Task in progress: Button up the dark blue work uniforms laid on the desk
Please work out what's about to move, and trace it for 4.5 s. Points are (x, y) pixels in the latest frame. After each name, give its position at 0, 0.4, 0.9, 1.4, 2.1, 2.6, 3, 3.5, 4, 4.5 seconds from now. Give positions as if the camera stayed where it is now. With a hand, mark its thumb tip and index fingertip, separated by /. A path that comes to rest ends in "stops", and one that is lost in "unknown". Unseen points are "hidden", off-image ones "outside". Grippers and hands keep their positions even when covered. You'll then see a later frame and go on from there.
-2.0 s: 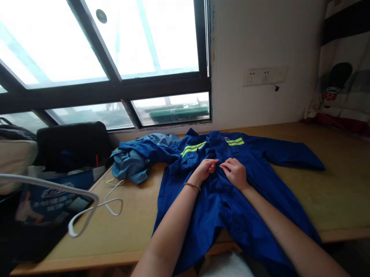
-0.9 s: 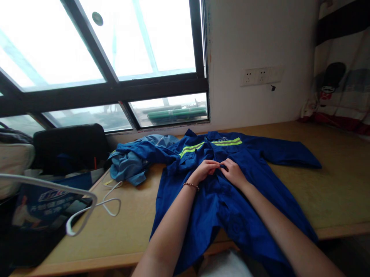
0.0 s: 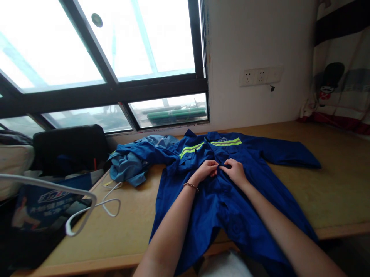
dark blue work trousers: (220, 203) (220, 199) (221, 196) (224, 190) stops
left hand: (220, 166)/(220, 168) (214, 160)/(212, 162) (211, 155)/(211, 155) (225, 164)/(217, 167) (219, 163)/(216, 163) (217, 163)/(216, 162) (217, 163)/(216, 162) (219, 167)/(220, 161) (224, 170)/(227, 156) (223, 169)/(225, 154)
right hand: (222, 165)/(225, 168) (234, 158)/(237, 162) (241, 152)/(241, 157) (231, 160)/(226, 154) (225, 166)/(221, 165) (224, 166)/(222, 163) (222, 169)/(220, 165) (224, 165)/(223, 167) (224, 166)/(225, 171) (226, 163)/(226, 170)

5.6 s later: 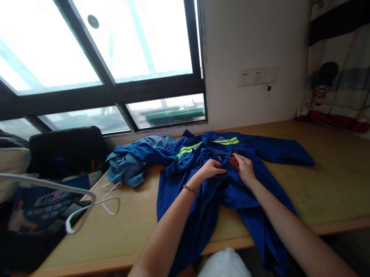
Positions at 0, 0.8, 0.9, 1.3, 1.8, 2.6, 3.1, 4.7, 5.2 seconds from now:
dark blue work trousers: (221, 191) (217, 187) (217, 187) (217, 186) (218, 184) (219, 184) (217, 183) (230, 186) (161, 170)
dark blue work jacket with thin reflective stripes: (223, 145) (223, 145) (223, 145) (223, 145) (223, 145) (223, 145) (223, 145) (201, 154) (172, 155)
left hand: (227, 172)/(221, 173) (214, 167)/(214, 168) (213, 167)/(213, 168) (215, 166)/(213, 167) (220, 165)/(219, 168) (217, 174)/(217, 170) (182, 160)/(184, 160) (197, 145)/(196, 141) unknown
right hand: (235, 153)/(231, 155) (216, 174)/(215, 170) (217, 174)/(214, 171) (217, 174)/(216, 174) (219, 172)/(220, 173) (222, 163)/(225, 163) (239, 154)/(249, 148) (228, 175)/(223, 154) (239, 163)/(236, 159)

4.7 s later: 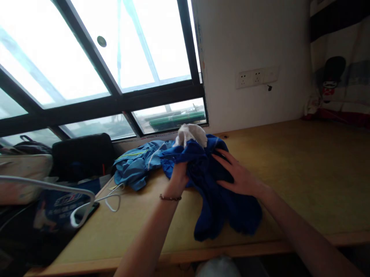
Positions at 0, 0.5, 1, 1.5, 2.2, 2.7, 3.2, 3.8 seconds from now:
dark blue work trousers: (215, 192) (156, 175) (126, 167) (124, 169) stops
dark blue work jacket with thin reflective stripes: (194, 160) (168, 160) (151, 161) (150, 164) stops
right hand: (221, 180)/(215, 160) (236, 167)/(234, 163) (236, 170)/(234, 170) stops

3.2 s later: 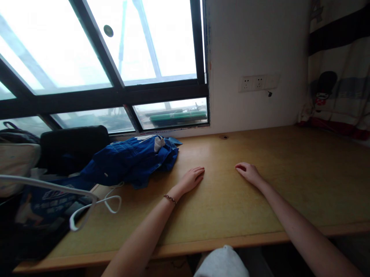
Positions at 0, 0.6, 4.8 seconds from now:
left hand: (203, 177)/(207, 171) (203, 177)/(207, 171) (191, 161)/(188, 162)
right hand: (238, 169)/(235, 168) (238, 169)/(236, 168) (350, 165)/(349, 165)

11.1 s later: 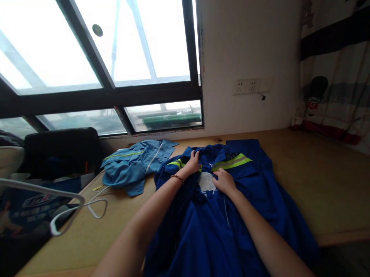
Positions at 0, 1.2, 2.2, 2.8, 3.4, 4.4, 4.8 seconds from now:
dark blue coverall with wide reflective stripe: (220, 214) (212, 214) (215, 212) (218, 213) (216, 212) stops
left hand: (200, 166)/(199, 154) (198, 170)/(195, 169) (205, 164)/(202, 163) (209, 167)/(207, 167) (208, 167)/(205, 168) (207, 168)/(203, 163) (205, 165)/(203, 159)
right hand: (214, 177)/(213, 174) (204, 171)/(202, 169) (209, 165)/(206, 165) (211, 167)/(210, 166) (209, 170)/(209, 168) (210, 169)/(208, 163) (210, 178)/(208, 173)

